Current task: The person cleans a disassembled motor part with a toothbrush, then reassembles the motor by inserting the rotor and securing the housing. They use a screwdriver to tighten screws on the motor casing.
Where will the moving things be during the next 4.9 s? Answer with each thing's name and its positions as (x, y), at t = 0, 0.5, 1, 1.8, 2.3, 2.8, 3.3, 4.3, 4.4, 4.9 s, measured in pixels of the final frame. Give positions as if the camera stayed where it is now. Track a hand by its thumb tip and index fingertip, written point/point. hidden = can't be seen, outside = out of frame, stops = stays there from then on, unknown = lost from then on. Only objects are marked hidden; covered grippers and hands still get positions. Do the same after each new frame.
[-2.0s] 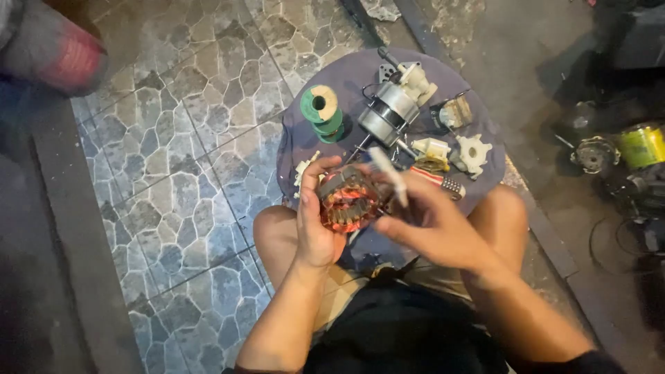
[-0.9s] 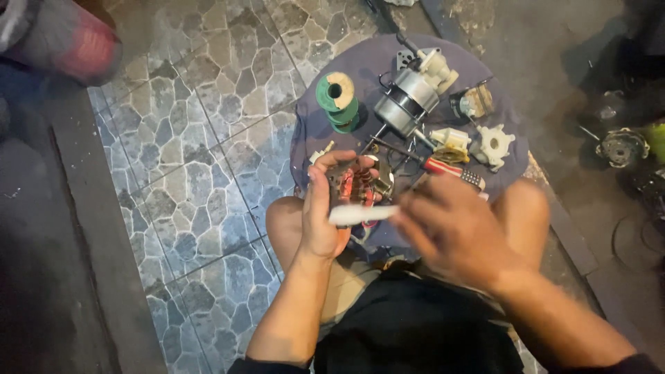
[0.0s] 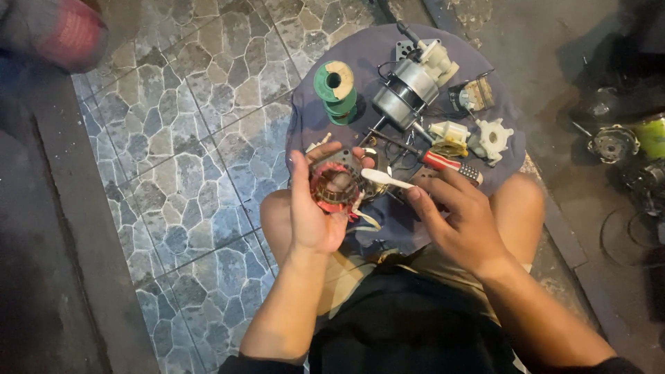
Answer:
motor stator with copper windings: (336, 184) (353, 195) (325, 186) (342, 184) (352, 184) (362, 183) (366, 186) (339, 174) (346, 175) (353, 192)
white toothbrush: (409, 187) (405, 190) (409, 195) (411, 186) (416, 190) (417, 170) (408, 177) (479, 163) (458, 169) (412, 178)
left hand: (291, 158)/(335, 145) (308, 172)/(351, 161) (280, 161)/(321, 150) (309, 171)/(332, 146) (323, 181)/(331, 143) (333, 177)/(343, 146) (327, 174)/(352, 142) (321, 173)/(332, 135) (323, 171)/(336, 137) (364, 195)/(351, 154)
right hand: (412, 191)/(407, 190) (408, 193)/(404, 192) (410, 199)/(407, 195) (414, 192)/(406, 189) (415, 195)/(411, 194) (418, 177)/(416, 178) (407, 186)/(408, 187) (480, 175)/(473, 168) (459, 177)/(457, 163) (417, 185)/(406, 181)

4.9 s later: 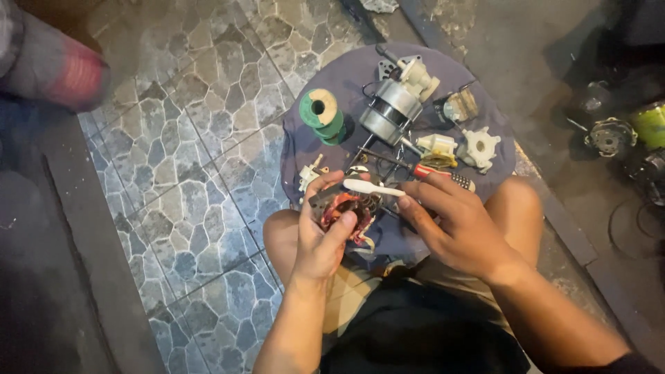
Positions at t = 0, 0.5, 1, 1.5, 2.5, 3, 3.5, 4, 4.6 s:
motor stator with copper windings: (343, 211) (340, 200) (328, 189) (334, 188) (347, 205) (347, 192) (350, 194) (341, 182) (350, 178)
white toothbrush: (399, 193) (415, 197) (400, 195) (402, 224) (395, 213) (427, 177) (405, 193) (403, 200) (414, 197)
left hand: (353, 214)/(339, 172) (355, 211)/(340, 171) (313, 181)/(328, 154) (298, 174)/(325, 154) (333, 182)/(358, 179) (320, 198)/(336, 158) (369, 234)/(339, 163) (366, 223)/(319, 159) (335, 193)/(322, 154)
right hand: (404, 201)/(393, 196) (418, 203)/(409, 199) (406, 204)/(396, 200) (409, 231)/(408, 220) (392, 218)/(405, 196) (431, 181)/(436, 176) (416, 199)/(419, 191) (416, 206)/(416, 197) (423, 202)/(424, 193)

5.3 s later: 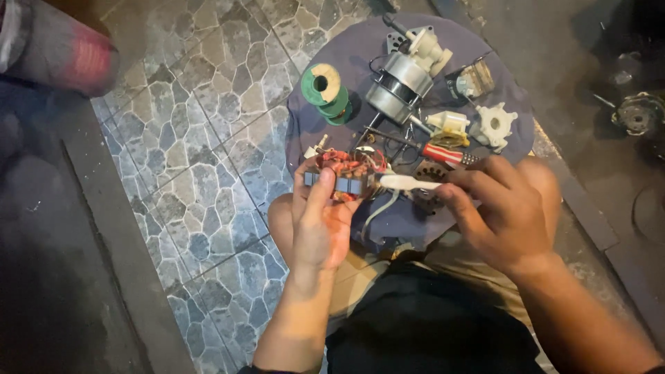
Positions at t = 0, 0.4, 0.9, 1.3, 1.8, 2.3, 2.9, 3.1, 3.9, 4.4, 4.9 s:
motor stator with copper windings: (346, 178) (358, 176) (362, 180) (343, 180) (342, 180) (352, 179) (372, 164) (365, 166) (366, 179) (350, 182) (360, 166)
white toothbrush: (434, 186) (419, 191) (410, 191) (433, 190) (435, 188) (420, 175) (426, 204) (434, 201) (421, 210) (429, 205) (442, 181)
left hand: (326, 178)/(321, 156) (337, 176)/(335, 165) (335, 178)/(343, 168) (310, 182)/(343, 167) (297, 180)/(342, 160) (315, 177)/(370, 164) (340, 175)/(378, 146) (332, 178)/(373, 150) (326, 171)/(368, 163) (308, 169)/(359, 165) (324, 159)/(365, 150)
right hand: (441, 189)/(447, 184) (422, 196)/(429, 183) (414, 197)/(415, 184) (438, 194)/(440, 190) (444, 195)/(447, 186) (429, 181)/(429, 176) (430, 209)/(429, 199) (437, 207)/(442, 194) (423, 213)/(429, 196) (429, 210)/(435, 194) (445, 183)/(454, 173)

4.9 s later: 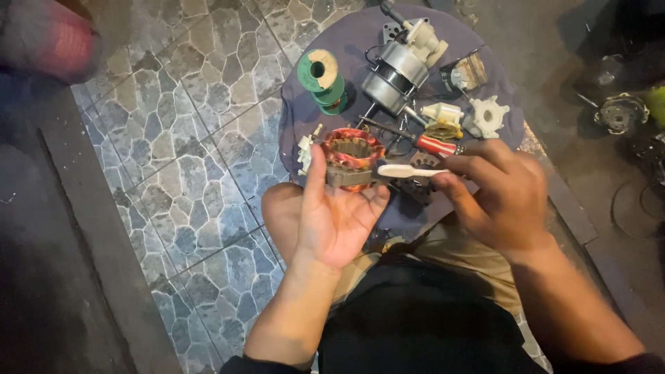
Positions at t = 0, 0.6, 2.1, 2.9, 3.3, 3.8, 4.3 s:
motor stator with copper windings: (351, 159) (360, 158) (350, 191) (357, 195) (375, 188) (354, 188) (359, 196)
white toothbrush: (433, 173) (421, 184) (440, 187) (452, 180) (435, 175) (436, 182) (423, 192)
left hand: (314, 151)/(356, 142) (317, 149)/(373, 147) (372, 229)/(350, 159) (361, 222)/(354, 162) (377, 229)/(336, 130) (367, 228)/(335, 147) (376, 233)/(354, 157)
right hand: (437, 175)/(445, 165) (424, 186)/(432, 173) (447, 190)/(446, 178) (426, 221)/(428, 166) (396, 226)/(401, 156) (446, 190)/(425, 164) (441, 196)/(425, 183)

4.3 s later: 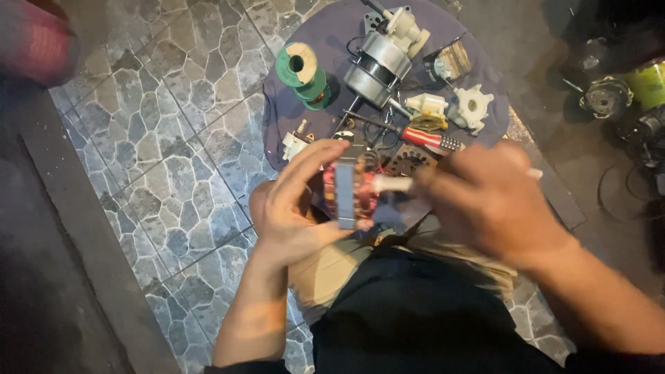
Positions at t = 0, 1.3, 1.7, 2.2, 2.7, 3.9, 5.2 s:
motor stator with copper windings: (348, 190) (337, 191) (287, 202) (274, 211) (399, 172) (411, 157) (351, 160)
white toothbrush: (414, 184) (402, 198) (443, 143) (353, 129) (349, 121) stops
metal motor housing with rotor and shaft: (347, 139) (347, 139) (347, 139) (347, 139) (347, 139) (335, 144) (323, 154)
left hand: (367, 227)/(342, 150) (359, 228)/(321, 156) (274, 224)/(266, 163) (245, 227)/(264, 188) (347, 185)/(324, 141) (308, 166)/(298, 142) (316, 190)/(318, 172)
right hand: (432, 188)/(415, 175) (421, 214)/(402, 196) (463, 169)/(451, 139) (371, 133)/(374, 125) (400, 219)/(403, 131) (389, 209)/(422, 128) (352, 200)/(378, 130)

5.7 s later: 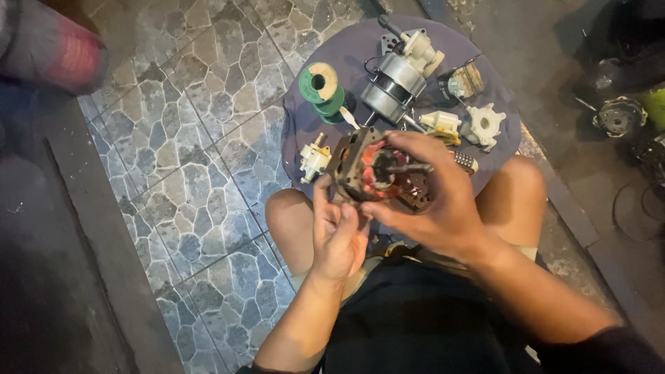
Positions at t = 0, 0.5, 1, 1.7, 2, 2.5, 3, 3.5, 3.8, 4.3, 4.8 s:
motor stator with copper windings: (374, 166) (352, 172) (321, 163) (333, 169) (363, 187) (378, 183) (371, 207) (365, 216) (365, 213) (366, 183) (354, 186)
metal motor housing with rotor and shaft: (344, 161) (329, 166) (350, 163) (356, 163) (341, 180) (344, 182) (339, 196) (339, 197) (340, 198) (353, 191) (351, 187)
left hand: (353, 211)/(337, 173) (350, 199)/(331, 159) (300, 172)/(329, 147) (322, 182)/(323, 152) (372, 219)/(340, 183) (338, 201)/(337, 163) (316, 180)/(354, 166) (320, 183)/(359, 204) (326, 179)/(365, 209) (254, 176)/(354, 206) (327, 184)/(342, 166)
right hand: (371, 209)/(396, 139) (354, 215)/(362, 148) (393, 178)/(383, 139) (396, 190)/(390, 158) (380, 231)/(384, 160) (378, 221)/(388, 148) (390, 234)/(364, 175) (401, 248)/(347, 195) (402, 237)/(344, 189) (379, 229)/(363, 150) (363, 238)/(362, 150)

